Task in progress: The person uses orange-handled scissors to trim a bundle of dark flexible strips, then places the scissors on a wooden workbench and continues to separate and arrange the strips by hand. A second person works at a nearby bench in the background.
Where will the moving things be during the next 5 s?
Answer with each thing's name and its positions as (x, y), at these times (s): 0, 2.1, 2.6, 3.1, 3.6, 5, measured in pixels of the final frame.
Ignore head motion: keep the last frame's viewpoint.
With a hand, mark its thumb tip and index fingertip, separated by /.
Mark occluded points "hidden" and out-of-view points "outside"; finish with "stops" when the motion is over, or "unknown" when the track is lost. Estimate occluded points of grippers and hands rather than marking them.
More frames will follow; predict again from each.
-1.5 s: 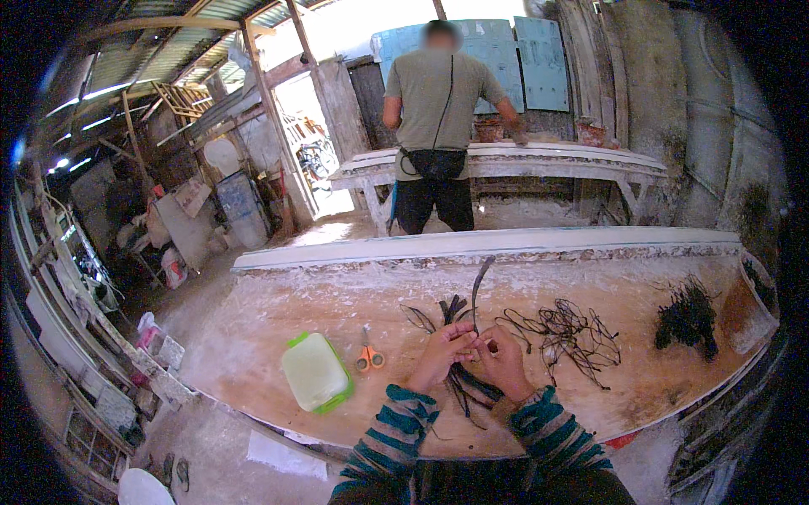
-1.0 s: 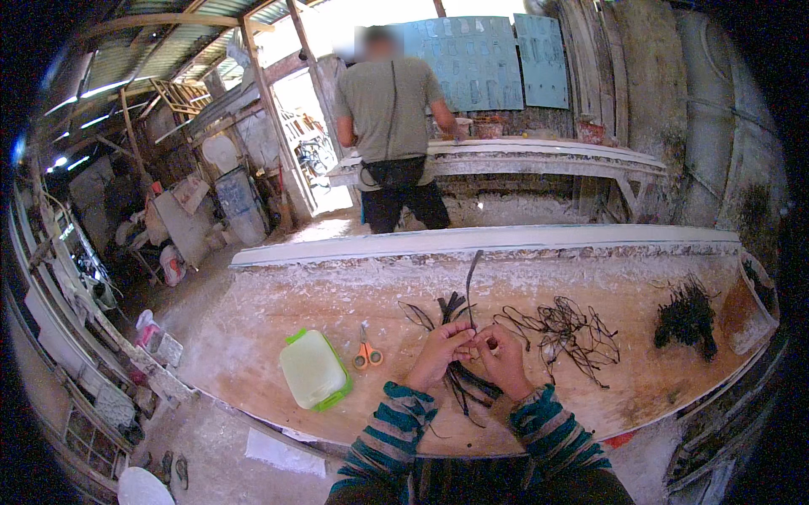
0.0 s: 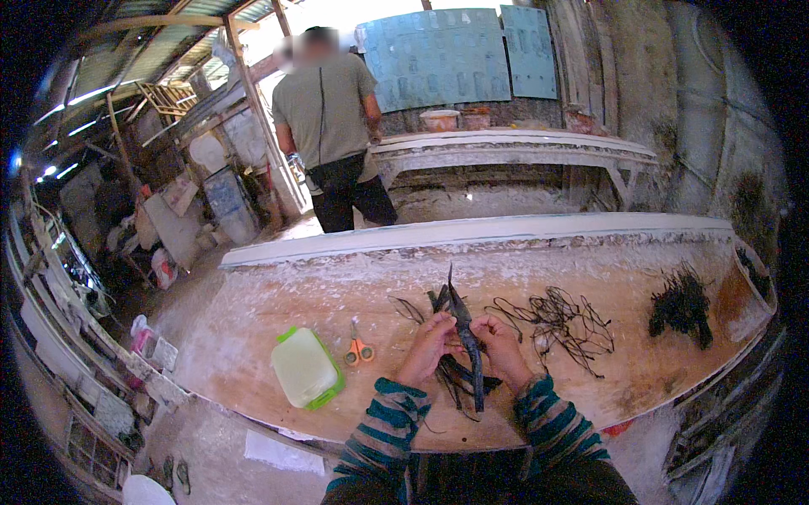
dark flexible strip: (465, 333) (466, 332) (467, 329) (468, 329) (465, 328) (469, 354)
left hand: (451, 319)/(456, 320) (464, 336)/(465, 323) (466, 336)/(469, 319) (467, 339)/(470, 320) (463, 323)/(465, 321) (460, 320)/(463, 326)

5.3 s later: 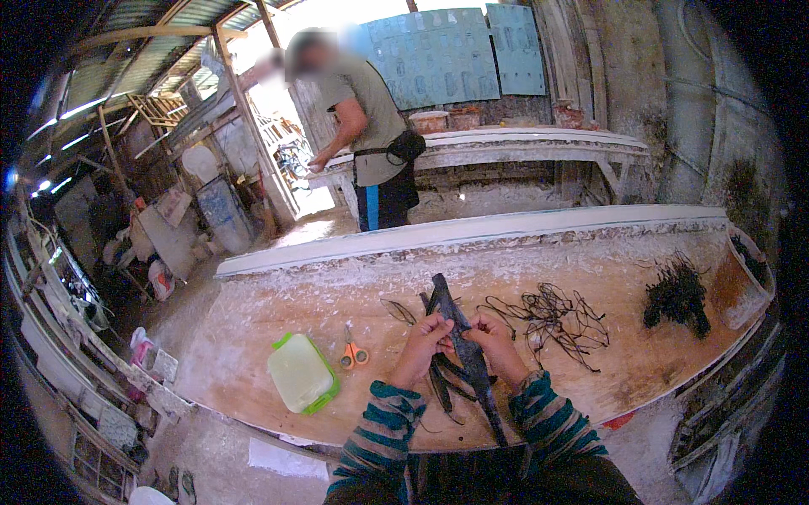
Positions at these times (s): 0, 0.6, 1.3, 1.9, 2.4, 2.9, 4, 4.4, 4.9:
dark flexible strip: (469, 353) (472, 360) (471, 364) (478, 364) (457, 354) (451, 340) (465, 317) (451, 312) (466, 323)
left hand: (449, 320)/(451, 328) (461, 331)/(460, 339) (465, 338)/(464, 345) (471, 346)/(468, 348) (460, 329)/(456, 332) (437, 312)/(437, 313) (464, 329)/(463, 333) (449, 319)/(447, 326) (460, 328)/(462, 328)
right hand: (464, 332)/(468, 332) (469, 322)/(476, 323) (477, 318)/(484, 319) (481, 316)/(486, 312) (479, 314)/(481, 312) (455, 340)/(456, 339) (469, 323)/(473, 324) (463, 330)/(466, 330) (472, 320)/(476, 322)

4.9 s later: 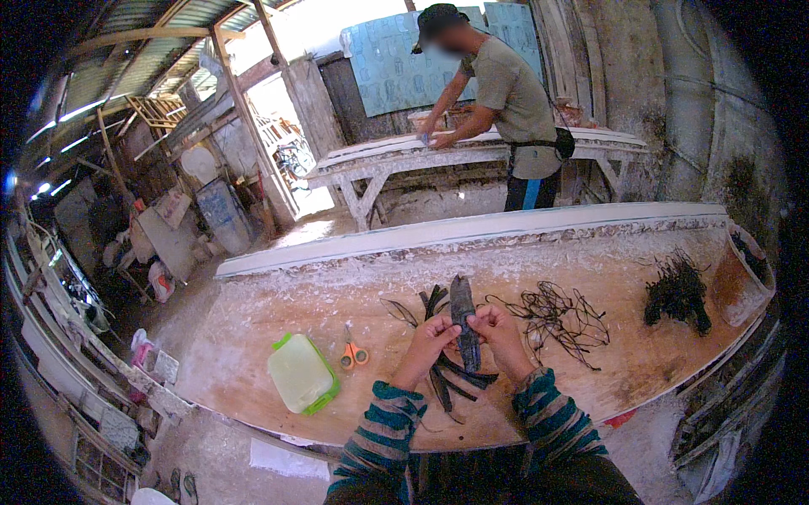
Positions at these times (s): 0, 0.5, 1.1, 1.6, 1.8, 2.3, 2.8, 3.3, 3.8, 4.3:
dark flexible strip: (465, 322) (451, 309) (444, 316) (438, 326) (442, 321) (458, 327) (455, 327) (459, 324) (460, 322) (454, 319)
left hand: (459, 327)/(461, 328) (450, 319)/(448, 311) (444, 316)/(442, 312) (443, 315)/(442, 310) (450, 321)/(448, 311) (464, 329)/(464, 317) (461, 328)/(464, 325) (464, 334)/(467, 331) (461, 332)/(466, 329) (455, 329)/(459, 325)
right hand: (471, 319)/(476, 321) (464, 329)/(465, 327) (458, 338)/(464, 334) (448, 361)/(458, 357) (456, 337)/(459, 339) (469, 324)/(472, 327) (466, 331)/(469, 331) (469, 335)/(477, 337) (468, 332)/(475, 334) (464, 334)/(468, 338)

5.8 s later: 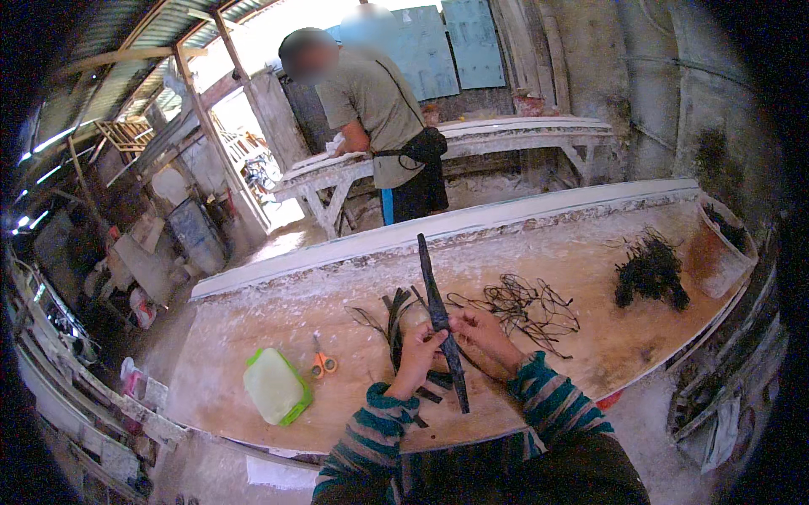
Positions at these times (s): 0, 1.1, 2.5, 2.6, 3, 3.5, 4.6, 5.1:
dark flexible strip: (441, 324) (449, 329) (330, 323) (359, 317) (436, 327) (449, 329) stops
left hand: (446, 330)/(448, 326) (448, 337)/(451, 330) (315, 316)/(320, 314) (346, 311)/(349, 310) (437, 332)/(438, 328) (446, 334)/(445, 334) (450, 338)/(445, 338) (450, 340)/(448, 336)
right hand: (455, 324)/(449, 324) (456, 337)/(460, 340) (477, 331)/(484, 329) (474, 330)/(480, 328) (457, 326)/(457, 321) (455, 335)/(457, 337) (459, 337)/(460, 338) (456, 340)/(463, 340)

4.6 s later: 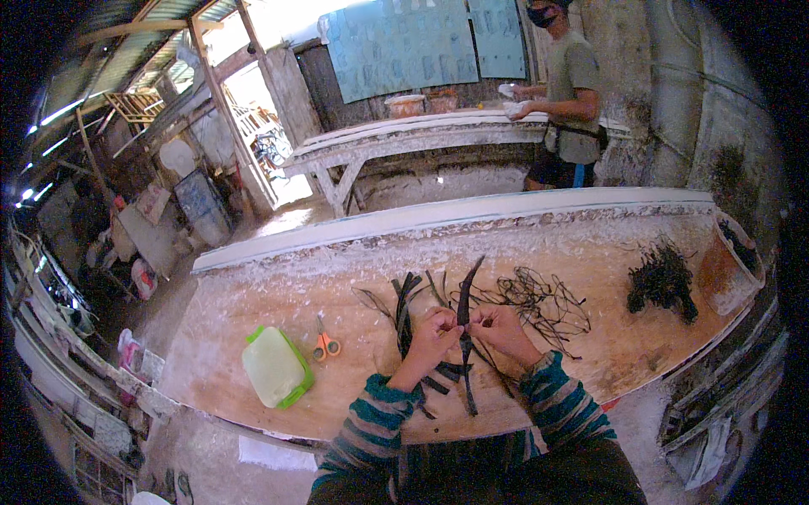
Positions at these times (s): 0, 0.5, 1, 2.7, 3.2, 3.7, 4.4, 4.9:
dark flexible strip: (464, 326) (463, 325) (466, 325) (330, 303) (380, 295) (437, 310) (430, 303) (470, 286)
thin dark strip piece: hidden hidden hidden (534, 279) (492, 301) (465, 321) stops
left hand: (462, 329)/(456, 329) (461, 331)/(459, 327) (459, 327)/(465, 324) (323, 299)/(330, 300) (381, 293)/(387, 298) (436, 313)/(439, 311) (421, 304)/(426, 295) (427, 312)/(432, 303)
right hand: (470, 329)/(472, 330) (468, 331)/(475, 332) (468, 330)/(472, 331) (536, 280)/(539, 288) (495, 304)/(497, 306) (497, 284)/(478, 295) (489, 308)/(483, 316) (541, 274)/(529, 257)

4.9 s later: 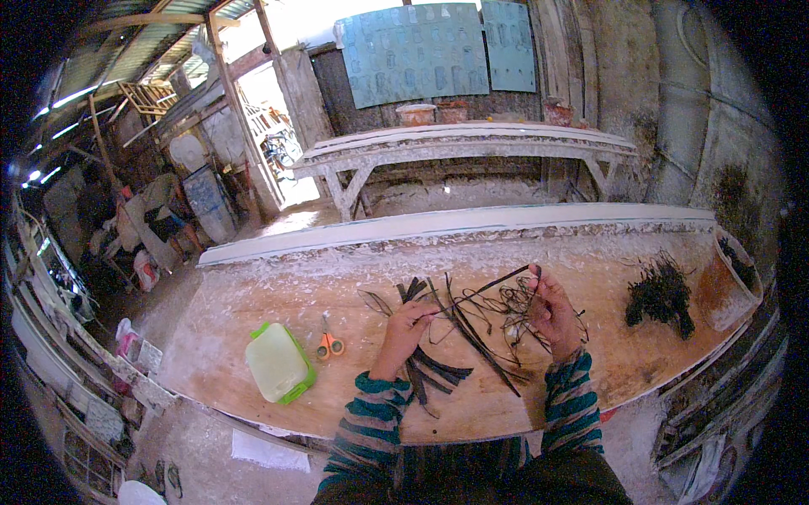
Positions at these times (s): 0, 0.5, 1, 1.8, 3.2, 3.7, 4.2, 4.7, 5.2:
dark flexible strip: (474, 293) (475, 253) (481, 294) (470, 293) (452, 298) (428, 322) (420, 307) (457, 310) (457, 324)
left hand: (430, 317)/(436, 308) (440, 318)/(442, 314) (462, 330)/(465, 330) (463, 332)/(467, 331) (448, 323)/(456, 324) (458, 327)/(459, 324) (455, 324)/(457, 320) (454, 327)/(452, 325) (453, 329)/(450, 326)
right hand: (542, 284)/(532, 267) (517, 295)/(514, 286) (471, 325)/(475, 330) (469, 326)/(471, 325) (464, 338)/(462, 328) (473, 322)/(472, 326) (468, 327)/(463, 326) stops

